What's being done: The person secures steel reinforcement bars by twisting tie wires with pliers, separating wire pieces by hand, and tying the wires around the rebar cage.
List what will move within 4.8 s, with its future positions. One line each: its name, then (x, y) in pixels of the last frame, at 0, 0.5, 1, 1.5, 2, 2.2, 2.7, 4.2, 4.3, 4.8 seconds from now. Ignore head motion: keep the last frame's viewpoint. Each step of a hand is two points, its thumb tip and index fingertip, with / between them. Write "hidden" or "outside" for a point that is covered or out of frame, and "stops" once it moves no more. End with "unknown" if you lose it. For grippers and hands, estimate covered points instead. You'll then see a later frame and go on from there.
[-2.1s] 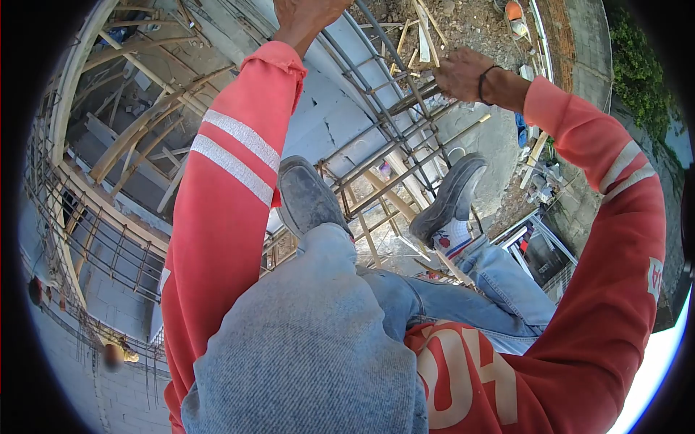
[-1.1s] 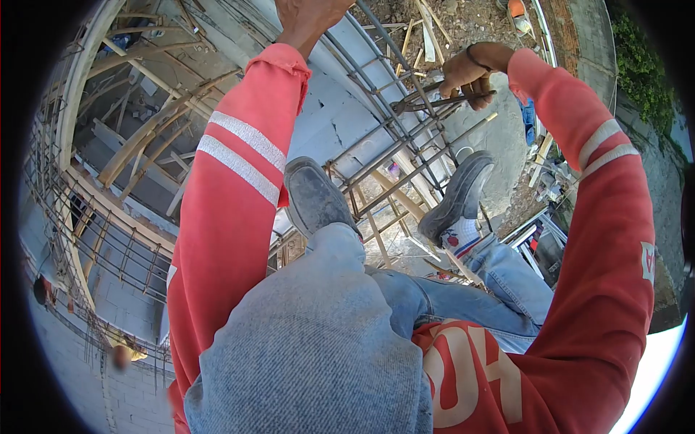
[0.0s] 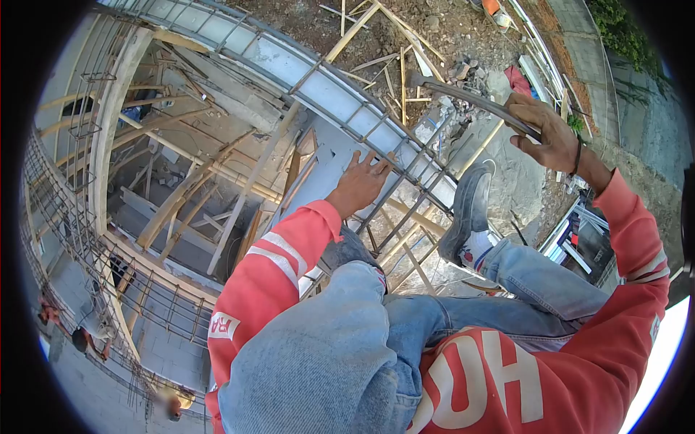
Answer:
steel pincer pliers: (469, 99) (484, 95) (499, 110) (509, 124) (510, 135) (503, 140) (487, 137) (438, 90) (441, 98) (417, 152)
left hand: (372, 182)/(390, 163) (396, 156)/(401, 150) (406, 156)/(406, 154) (403, 159)/(402, 157) (381, 141)/(377, 138) (366, 165)/(367, 154) (397, 152)/(394, 144) (370, 188)/(380, 155) (371, 188)/(382, 156) (364, 186)/(365, 165)
right hand: (513, 141)/(510, 122) (495, 145)/(491, 123) (499, 146)/(488, 140) (508, 159)/(496, 156) (505, 170)/(487, 154) (502, 173)/(484, 145) (488, 174)/(471, 154) (433, 105)/(442, 101) (443, 118)/(451, 110) (456, 166)/(435, 143)

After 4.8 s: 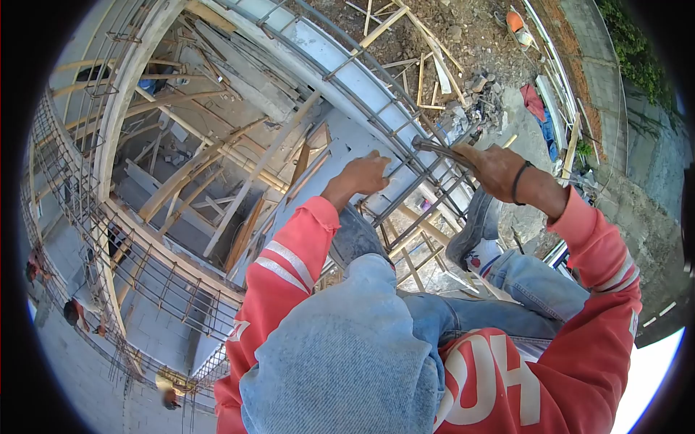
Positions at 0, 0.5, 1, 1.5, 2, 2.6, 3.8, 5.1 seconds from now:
steel pincer pliers: (445, 153) (423, 141) (415, 137) (419, 130) (426, 149) (673, 224) (518, 303) (580, 270)
curved bundle of tie wires: hidden hidden hidden hidden hidden hidden (531, 272) (572, 245)
left hand: (385, 181)/(387, 160) (391, 187)/(400, 160) (394, 186)/(401, 160) (392, 184)/(399, 162) (378, 164)/(375, 161) (376, 115)/(363, 106) (322, 99)/(314, 95) (384, 112)/(372, 93)
right hand: (480, 171)/(463, 146) (445, 144)/(432, 134) (441, 140)/(435, 137) (443, 137)/(435, 131) (446, 148)/(440, 143) (669, 252)/(675, 215) (509, 305)/(507, 311) (578, 281)/(579, 281)

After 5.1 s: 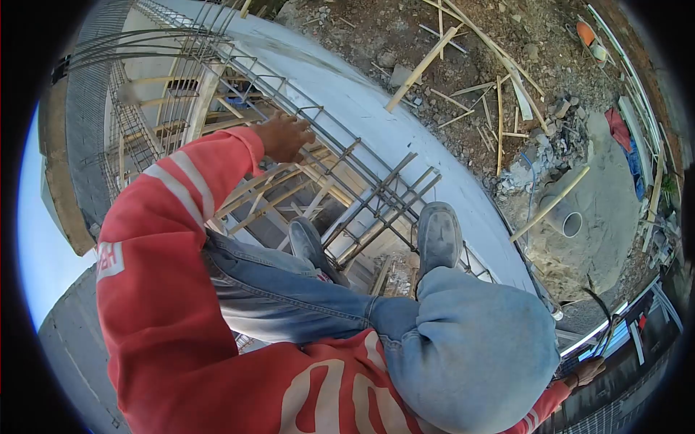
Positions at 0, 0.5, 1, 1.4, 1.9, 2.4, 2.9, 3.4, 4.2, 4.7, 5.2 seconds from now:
steel pincer pliers: (603, 345) hidden (274, 61) (289, 92) (275, 63) (247, 39) (272, 80) (265, 89) (260, 83) (264, 86) (272, 81)
curved bundle of tie wires: (603, 309) (632, 46) (282, 13) (297, 41) (288, 29) (269, 36) hidden hidden hidden hidden hidden
left hand: (304, 159)/(303, 145) (138, 353)/(135, 342) (252, 296)/(249, 310) (275, 301)/(294, 316) (279, 299)/(291, 316) (274, 305)/(284, 318) (282, 311)/(288, 311) (285, 317)/(291, 313) (290, 338)/(294, 339) (238, 364)/(241, 362) (216, 366)/(222, 368)

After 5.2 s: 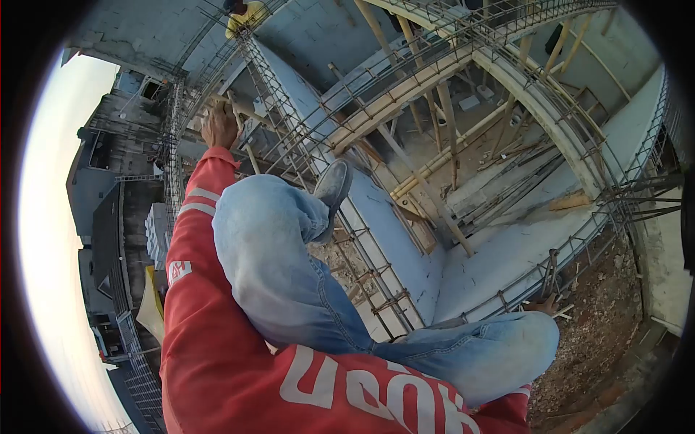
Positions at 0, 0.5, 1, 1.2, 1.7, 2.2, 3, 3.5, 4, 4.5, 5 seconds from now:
steel pincer pliers: (551, 275) (597, 324) (530, 202) (480, 146) (363, 59) (354, 64) (406, 19) (379, 37) (391, 57) (390, 65) (390, 72)
curved bundle of tie wires: hidden hidden hidden (577, 116) (402, 57) (387, 85) (388, 77) stops
left hand: (229, 102)/(227, 105) (274, 125)/(273, 130) (285, 129)/(285, 132) (286, 128)/(286, 132) (286, 129)/(285, 132) (286, 128)/(286, 131) (286, 128)/(287, 131) (288, 129)/(288, 132) (279, 124)/(280, 127) (258, 64)/(258, 66) (288, 64)/(291, 69)
right hand: (539, 301)/(554, 293) (581, 348)/(598, 340) unknown

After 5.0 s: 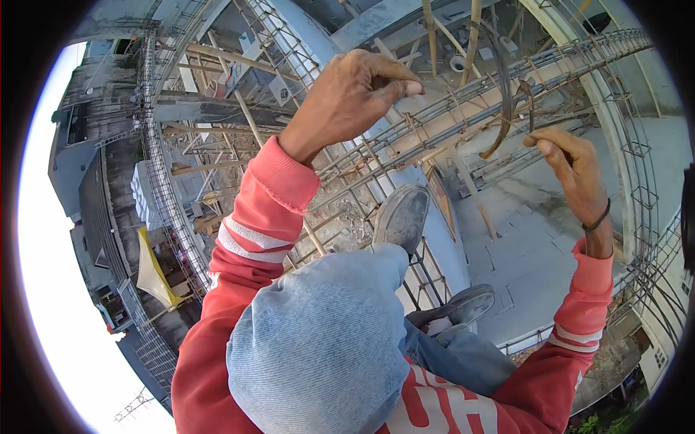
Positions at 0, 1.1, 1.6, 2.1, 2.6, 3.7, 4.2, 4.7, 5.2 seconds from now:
thin strand of tie wire: hidden hidden (514, 169) (526, 217) (497, 128) (497, 149) (490, 140) (504, 145) (515, 141)
left hand: (415, 85)/(408, 85) (476, 89)/(468, 85) (487, 145)/(487, 139) (522, 207)/(526, 195) (501, 96)/(501, 99) (512, 125)/(514, 101) (507, 114)/(504, 88) (505, 119)/(507, 97) (521, 122)/(518, 116)
right hand: (539, 144)/(531, 141) (552, 172)/(561, 140) (538, 185)/(526, 185) (528, 142)/(514, 141) (502, 143)/(485, 142) (502, 143)/(482, 142) (502, 140)/(482, 143) (506, 141)/(484, 138) (516, 139)/(506, 158)

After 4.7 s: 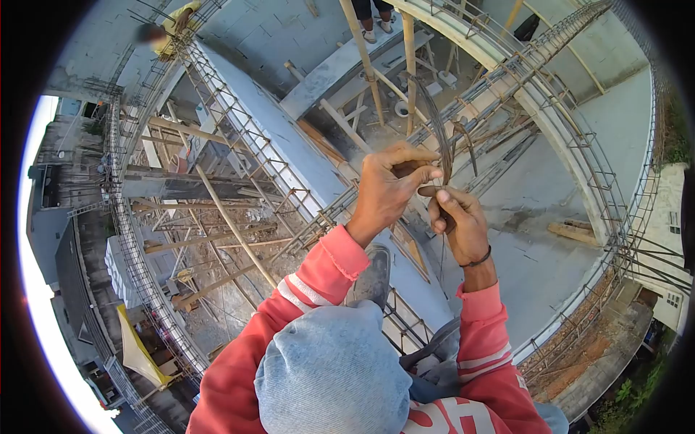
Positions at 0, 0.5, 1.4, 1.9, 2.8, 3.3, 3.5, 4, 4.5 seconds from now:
thin strand of tie wire: (439, 195) (448, 189) (421, 176) (583, 78) (667, 185) (661, 180) hidden hidden (648, 149)
left hand: (435, 171)/(434, 151) (449, 171)/(447, 165) (420, 148)/(416, 120) (603, 16)/(585, 10) unknown
right hand: (441, 191)/(421, 192) (449, 187)/(443, 206) (438, 195)/(427, 194) (582, 119)/(554, 108) (652, 198)/(637, 189) (653, 229)/(629, 210) (676, 260)/(658, 252) (660, 221)/(648, 220) (617, 197)/(610, 170)

